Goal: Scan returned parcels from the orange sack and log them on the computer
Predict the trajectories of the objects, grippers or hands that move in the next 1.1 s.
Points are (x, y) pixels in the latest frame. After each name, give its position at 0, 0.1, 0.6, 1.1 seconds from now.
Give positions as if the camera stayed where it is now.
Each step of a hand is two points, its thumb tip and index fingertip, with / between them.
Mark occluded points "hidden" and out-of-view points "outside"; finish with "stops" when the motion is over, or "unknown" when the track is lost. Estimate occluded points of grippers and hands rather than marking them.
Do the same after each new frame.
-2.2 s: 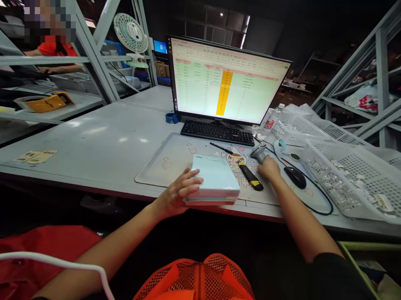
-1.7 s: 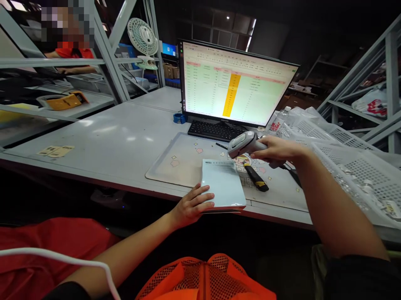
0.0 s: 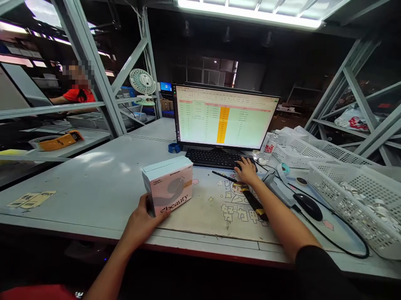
right hand: (234, 169)/(236, 162) (248, 169)/(248, 162) (297, 198)/(298, 190) (299, 201)/(301, 195)

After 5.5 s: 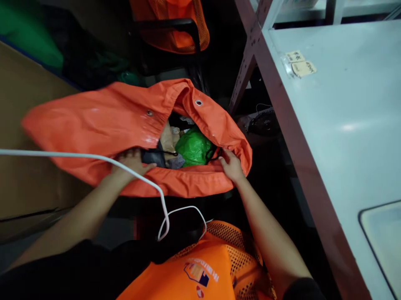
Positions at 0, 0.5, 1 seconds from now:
left hand: (152, 158)/(134, 147) (184, 150)/(182, 145) (185, 161)/(182, 157)
right hand: (220, 158)/(222, 149) (202, 184)/(202, 179) (214, 191)/(213, 184)

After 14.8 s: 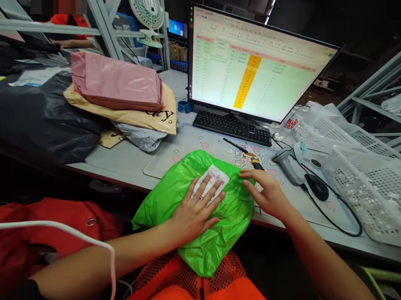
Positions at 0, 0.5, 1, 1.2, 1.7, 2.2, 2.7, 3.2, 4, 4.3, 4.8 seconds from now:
grey barcode scanner: (289, 167) (289, 167) (289, 167) (289, 167) (282, 158) (286, 159) (253, 173) (266, 150) (283, 159) (291, 163) (291, 163)
green plastic mailer bag: (199, 208) (197, 183) (199, 197) (198, 197) (198, 194) (200, 195) (200, 197) (201, 199) (207, 189) (205, 190) (201, 148)
left hand: (221, 219)/(225, 193) (221, 179)/(222, 162) (223, 205)/(225, 186) (217, 205)/(221, 190) (214, 210)/(225, 194) (216, 210)/(227, 196) (214, 211)/(229, 197) (212, 201)/(225, 184) (174, 197)/(184, 180) (174, 198)/(183, 180) (138, 152)/(152, 160)
right hand: (241, 184)/(234, 180) (215, 138)/(219, 140) (210, 161)/(206, 148) (211, 159)/(206, 148) (267, 161)/(270, 156) (279, 166)/(288, 162) (257, 188)/(262, 186) (265, 162)/(266, 162) (253, 139)/(255, 135) unknown

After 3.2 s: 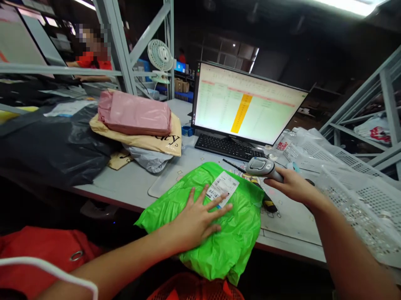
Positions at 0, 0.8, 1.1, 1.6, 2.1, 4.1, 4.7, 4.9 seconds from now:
grey barcode scanner: (264, 169) (279, 183) (286, 189) stops
green plastic mailer bag: (207, 218) (212, 208) (210, 209) (207, 168) (205, 192) (176, 205) (173, 211) (174, 206)
yellow and black utility knife: (268, 203) (268, 203) (267, 198) (266, 188) (265, 180) (272, 204) stops
white and beige wrapped bundle: hidden hidden hidden hidden hidden (190, 195) (197, 200) (194, 195)
left hand: (217, 220)/(229, 203) (180, 218)/(191, 199) (179, 218)/(190, 199) (152, 173)/(161, 180) (187, 180)/(185, 164) (157, 133)/(150, 135) (181, 233)/(206, 193) (173, 211)/(194, 179)
right hand: (265, 180)/(266, 180) (251, 159)/(252, 155) unknown

